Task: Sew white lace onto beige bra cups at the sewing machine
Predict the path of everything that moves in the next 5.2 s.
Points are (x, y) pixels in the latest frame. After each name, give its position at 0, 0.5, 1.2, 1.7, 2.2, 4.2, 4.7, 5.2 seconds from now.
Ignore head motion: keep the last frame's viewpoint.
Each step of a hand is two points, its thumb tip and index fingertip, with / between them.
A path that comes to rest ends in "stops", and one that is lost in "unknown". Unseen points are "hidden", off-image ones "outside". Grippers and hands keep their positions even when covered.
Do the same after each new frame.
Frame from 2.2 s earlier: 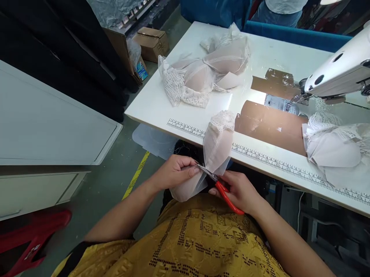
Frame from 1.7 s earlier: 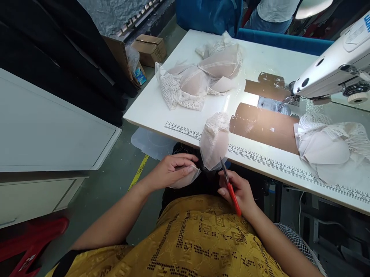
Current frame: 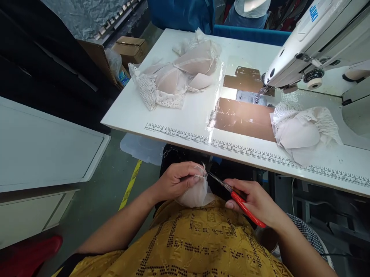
red and yellow handled scissors: (235, 196) (222, 192) (222, 190) (233, 187) (238, 200) hidden hidden (230, 189)
beige bra cup with lace: (195, 193) (196, 196) (197, 194) (204, 196) hidden (310, 133) stops
left hand: (199, 179)/(205, 180) (202, 183)/(208, 185) (202, 183)/(209, 184) (204, 190)/(208, 177) unknown
right hand: (226, 204)/(222, 190) (212, 202)/(208, 181) (213, 196)/(213, 185) (221, 189)/(221, 186) (224, 191)/(225, 189) unknown

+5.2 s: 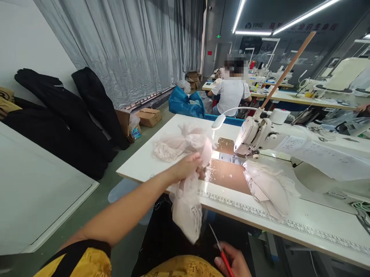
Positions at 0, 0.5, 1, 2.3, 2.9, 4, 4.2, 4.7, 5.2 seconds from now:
red and yellow handled scissors: (223, 255) (230, 206) (225, 181) (246, 266) (225, 247) (237, 258) (240, 265) (236, 257) (237, 260)
beige bra cup with lace: (188, 215) (200, 215) (209, 215) (201, 246) (198, 243) hidden hidden hidden hidden
beige bra cup with lace: (188, 183) (220, 174) (213, 179) (221, 193) (221, 193) (221, 193) (225, 196) (193, 237) (189, 239)
beige bra cup with lace: (201, 149) (198, 169) hidden (193, 162) stops
left hand: (205, 158)/(201, 164) (214, 197)/(213, 198) (197, 162)/(197, 153) (207, 218)/(208, 229) (208, 223)/(207, 231) (201, 220)/(206, 220) (215, 217)/(220, 220) (205, 227)/(210, 234) (200, 230)/(207, 236)
right hand: (215, 260)/(213, 254) (224, 203)/(222, 184) (223, 184)/(224, 170) outside/(228, 243) (216, 258)/(210, 225) (225, 260)/(223, 250) (230, 268)/(227, 256) (227, 263)/(221, 238) (225, 264)/(219, 243)

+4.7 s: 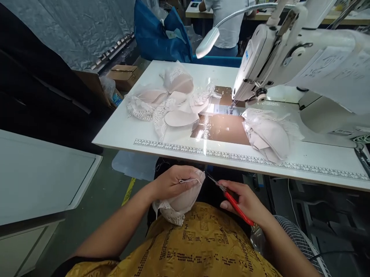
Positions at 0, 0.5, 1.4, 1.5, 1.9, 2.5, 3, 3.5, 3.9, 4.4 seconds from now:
red and yellow handled scissors: (230, 199) (230, 200) (219, 195) (217, 194) (214, 189) (228, 206) (219, 201) (218, 203) (219, 203) (235, 200)
beige bra cup with lace: (182, 197) (178, 199) (180, 205) (180, 210) (178, 216) (175, 200) (180, 201) (181, 203) (183, 203) (199, 201)
left hand: (197, 183)/(203, 187) (193, 185)/(201, 188) (200, 194)/(204, 199) (202, 197)/(204, 203) (202, 204)/(205, 209) (189, 184)/(195, 187) (194, 192)/(203, 193) (195, 193)/(204, 194) (197, 194)/(205, 195) (199, 211)/(204, 207)
right hand: (221, 204)/(216, 186) (220, 205)/(215, 189) (208, 202)/(204, 185) (205, 198)/(202, 184) (204, 191)/(201, 180) (218, 212)/(211, 192) (210, 210)/(204, 193) (208, 212)/(206, 200) (210, 207)/(211, 202) (226, 199)/(227, 196)

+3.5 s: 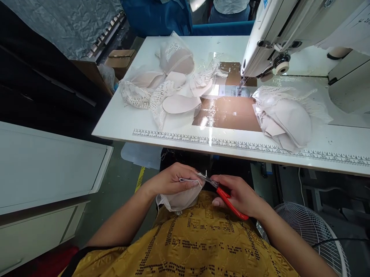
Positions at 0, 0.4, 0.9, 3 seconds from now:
red and yellow handled scissors: (222, 194) (224, 194) (241, 189) outside
beige bra cup with lace: (181, 196) (184, 196) (199, 193) (299, 111)
left hand: (197, 185)/(207, 186) (199, 185)/(208, 187) (201, 205)/(208, 198) (253, 131)/(254, 112)
right hand: (212, 203)/(210, 190) (214, 197)/(215, 192) (231, 189)/(233, 185) outside/(369, 113)

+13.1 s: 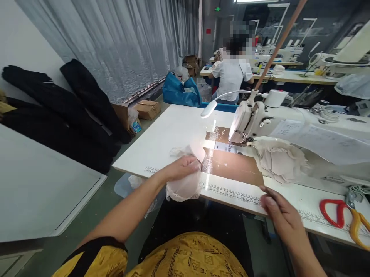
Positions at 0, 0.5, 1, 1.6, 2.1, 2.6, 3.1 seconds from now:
black thread snips: (271, 194) (207, 170) (222, 174) (269, 184) stops
beige bra cup with lace: (184, 185) (186, 183) (188, 183) (236, 186) (218, 204) (197, 223) (201, 249)
beige bra cup with lace: (196, 152) (201, 152) (201, 152) (202, 154) (169, 145) stops
left hand: (202, 167)/(202, 169) (199, 166)/(199, 170) (201, 168)/(201, 173) (209, 166)/(212, 159) (194, 177)/(195, 153) (189, 224)/(192, 225) (194, 244)/(212, 207)
right hand: (266, 197)/(259, 190) (208, 170)/(204, 171) (219, 172)/(216, 171) (245, 184)/(236, 182) unknown

